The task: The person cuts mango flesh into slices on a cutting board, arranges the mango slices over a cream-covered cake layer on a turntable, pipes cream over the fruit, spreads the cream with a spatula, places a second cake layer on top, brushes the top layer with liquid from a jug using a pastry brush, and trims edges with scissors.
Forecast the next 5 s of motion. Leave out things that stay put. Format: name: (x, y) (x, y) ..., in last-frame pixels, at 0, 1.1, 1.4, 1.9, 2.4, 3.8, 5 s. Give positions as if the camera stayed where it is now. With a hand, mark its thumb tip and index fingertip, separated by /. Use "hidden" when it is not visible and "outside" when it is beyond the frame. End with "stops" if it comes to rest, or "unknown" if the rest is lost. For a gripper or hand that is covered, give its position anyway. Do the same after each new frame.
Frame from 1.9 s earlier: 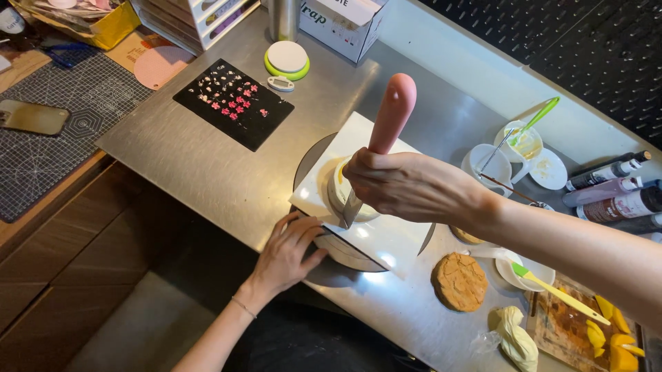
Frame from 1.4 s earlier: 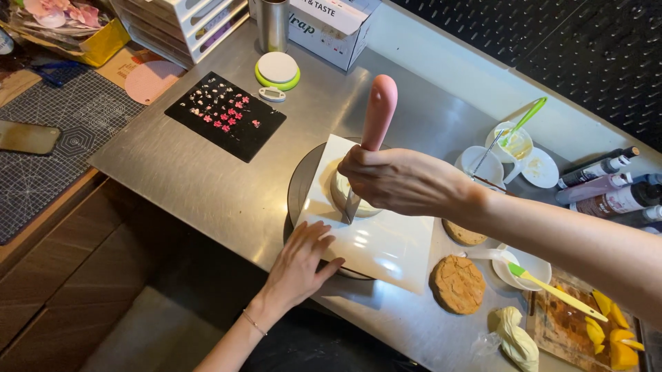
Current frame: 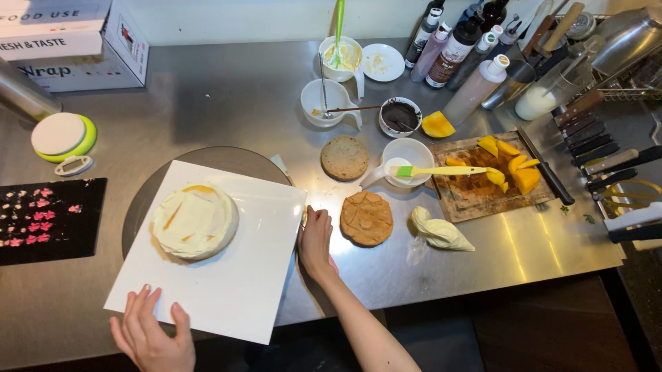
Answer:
pink-handled spatula: (305, 219) (320, 261) stops
square white cake board: (212, 253) (230, 256) stops
cream-covered cake layer: (193, 221) (225, 235) stops
large golden sponge cake layer: (366, 218) (380, 213) (194, 279) (175, 194) (203, 207) (187, 214) (197, 215)
left hand: (174, 305)/(155, 291) (165, 299)/(204, 283) (144, 281)/(197, 248) (149, 179)/(167, 164) (174, 194)/(173, 180) (165, 209)/(175, 190) (179, 209)/(170, 191)
right hand: (301, 227)/(308, 206) (389, 233)/(420, 209) (216, 309)/(192, 302) (192, 189)/(231, 160) (224, 199)/(250, 187) (214, 209)/(229, 191) (228, 216)/(246, 202)

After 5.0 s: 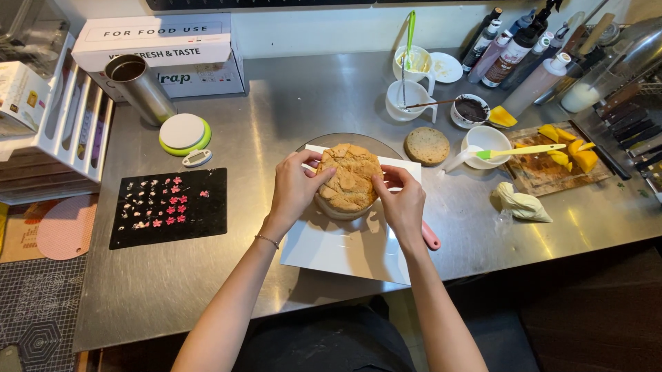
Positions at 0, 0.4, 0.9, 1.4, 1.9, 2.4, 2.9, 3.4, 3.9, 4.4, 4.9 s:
large golden sponge cake layer: (349, 178) (347, 179) (345, 181) (347, 183) (354, 193) (358, 197) (360, 186) stops
white plastic jug of milk: (485, 148) (485, 148) (485, 148) (485, 148) (485, 148) (485, 148) (485, 148) (485, 148) (496, 148) (537, 124) (282, 225)
yellow and green pastry brush: (516, 151) (516, 151) (516, 151) (516, 151) (516, 151) (516, 151) (516, 151) (516, 151) (522, 151) (588, 93) (419, 149)
left hand: (335, 173)/(323, 159) (333, 172)/(321, 158) (331, 178)/(319, 163) (320, 174)/(319, 160) (314, 170)/(324, 168) (327, 186)/(328, 179) (310, 180)/(317, 167) (351, 239)/(355, 229) (490, 170)/(476, 163) (531, 171)/(505, 174) (308, 274)/(288, 282)
right hand: (373, 178)/(383, 168) (372, 179)/(381, 170) (371, 183)/(380, 173) (390, 179)/(387, 174) (381, 187)/(378, 182) (375, 193)/(380, 178) (438, 165)/(429, 160) (532, 157)/(530, 164) (523, 148)/(513, 150) (601, 75)/(584, 82) (433, 133)/(420, 141)

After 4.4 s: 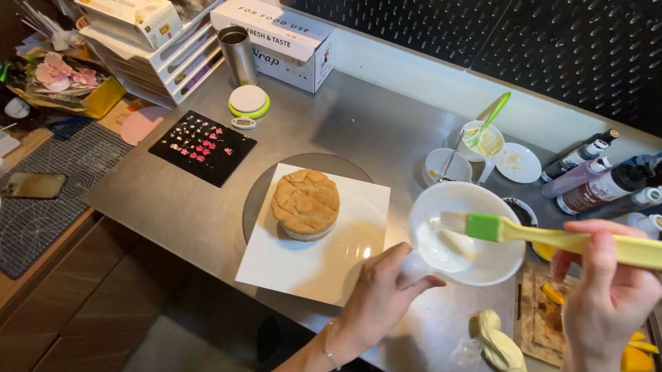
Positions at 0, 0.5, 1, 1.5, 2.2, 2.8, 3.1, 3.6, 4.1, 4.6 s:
white plastic jug of milk: (465, 235) (199, 182) (219, 184) (232, 185) (262, 182) (232, 177) (232, 179) (242, 176) (240, 175) (247, 173)
yellow and green pastry brush: (548, 238) (359, 196) (348, 199) (350, 206) (309, 183) (338, 226) (338, 239) (373, 234) (355, 187) (358, 187)
left hand: (440, 282)/(414, 267) (193, 232)/(176, 228) (206, 229)/(189, 232) (219, 232)/(209, 227) (244, 223)/(220, 222) (222, 216)/(200, 221) (220, 218)/(198, 224) (226, 217)/(205, 219) (223, 215)/(208, 214) (224, 214)/(211, 209)
right hand: (588, 231)/(567, 229) (382, 190)/(370, 192) (354, 193)/(349, 190) (356, 202)/(351, 202) (303, 173)/(300, 178) (348, 218)/(338, 218) (341, 228)/(337, 230) (382, 226)/(374, 226) (352, 177)/(347, 181) (357, 177)/(352, 180)

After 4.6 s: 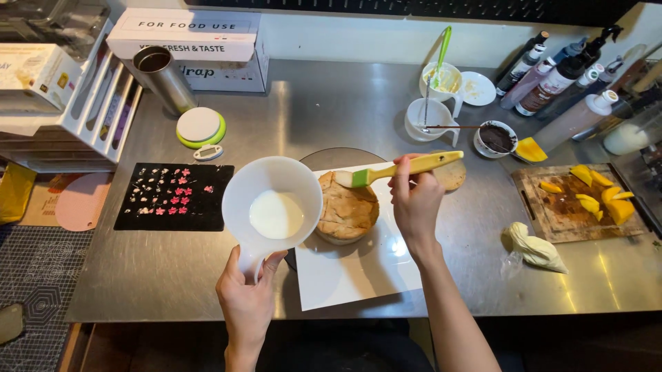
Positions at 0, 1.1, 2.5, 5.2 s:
large golden sponge cake layer: (345, 205) (345, 205) (345, 205) (332, 200)
white plastic jug of milk: (272, 204) (471, 201) (485, 193) (485, 193)
yellow and green pastry brush: (399, 168) (508, 178) stops
piping bag of cream: (535, 248) (504, 244) (386, 182) (483, 259)
yellow-handled scissors: hidden outside hidden (539, 199)
left hand: (282, 256)/(266, 257) (476, 229)/(463, 233) (403, 301)/(400, 283) (293, 261)/(283, 257)
right hand: (405, 160)/(395, 165) (503, 257)/(515, 241) (401, 142)/(396, 151) (475, 251)/(464, 238)

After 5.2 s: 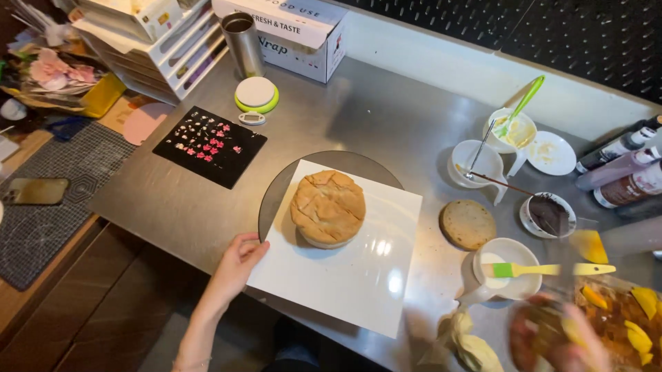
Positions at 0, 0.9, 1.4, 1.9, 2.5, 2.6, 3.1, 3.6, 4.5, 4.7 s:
square white cake board: (339, 244) (336, 275) (330, 262) (324, 249) (323, 240) (323, 238) (314, 242) (312, 235) (304, 236) (315, 231)
round dark turntable: (333, 217) (327, 257) (333, 252) (333, 243) (335, 239) (334, 237) (336, 240) (339, 238) (332, 246) (336, 239)
cream-covered cake layer: (325, 243) hidden hidden hidden (322, 213) (323, 211) (332, 213) (337, 210) (334, 219) (339, 213)
large golden sponge cake layer: (328, 207) (318, 260) (324, 253) (325, 236) (330, 222) (330, 219) (334, 222) (336, 215) (332, 232) (340, 222)
yellow-handled scissors: (553, 310) (389, 233) (401, 236) (391, 225) (407, 236) (405, 230) (398, 228) (422, 233) (407, 240) (420, 241)
left hand: (265, 248)/(262, 240) (243, 283)/(240, 261) (246, 266)/(247, 245) (252, 232)/(256, 218) (263, 207)/(270, 194) (267, 200)/(271, 187) (264, 205)/(258, 176) (274, 186)/(269, 163) (264, 200)/(263, 187) (270, 187)/(267, 173)
right hand: (465, 334)/(461, 314) (379, 256)/(391, 233) (395, 252)/(400, 242) (389, 240)/(392, 233) (408, 253)/(408, 239) (407, 248)/(406, 233) (398, 244)/(399, 233) (425, 253)/(422, 237) (419, 252)/(410, 241) (422, 265)/(423, 242)

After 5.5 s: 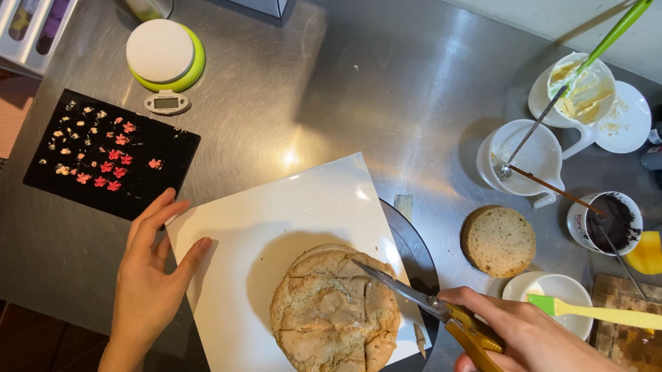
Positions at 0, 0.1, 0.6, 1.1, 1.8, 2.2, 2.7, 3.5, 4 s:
square white cake board: (298, 279) (299, 278) (303, 277) (312, 274) (332, 266) (336, 266) (340, 277) (352, 289) (345, 291)
round dark turntable: (326, 295) (326, 294) (326, 294) (326, 295) (323, 300) (322, 301) (321, 299) (322, 303) (309, 294)
cream-covered cake layer: (323, 250) (325, 250) (327, 254) (328, 255) (324, 262) (321, 265) (317, 268) (312, 273) hidden
large golden sponge cake layer: (335, 314) (337, 314) (338, 317) (343, 317) (342, 324) (341, 325) (338, 329) (334, 333) (323, 318)
yellow-handled scissors: (438, 307) (441, 304) (433, 305) (446, 305) (442, 305) (435, 300) (438, 307) (434, 303) (493, 317)
left hand: (207, 246)/(186, 207) (213, 238)/(193, 199) (232, 215)/(223, 175) (228, 259)/(196, 215) (249, 256)/(233, 206) (245, 252)/(236, 204) (243, 249)/(227, 203) (238, 249)/(218, 202) (215, 349)/(214, 316)
right hand: (449, 358)/(440, 305) (472, 359)/(445, 300) (483, 351)/(437, 292) (508, 349)/(448, 294) (462, 346)/(445, 296) (489, 355)/(438, 288) (460, 351)/(440, 299) (465, 345)/(438, 297) outside/(487, 314)

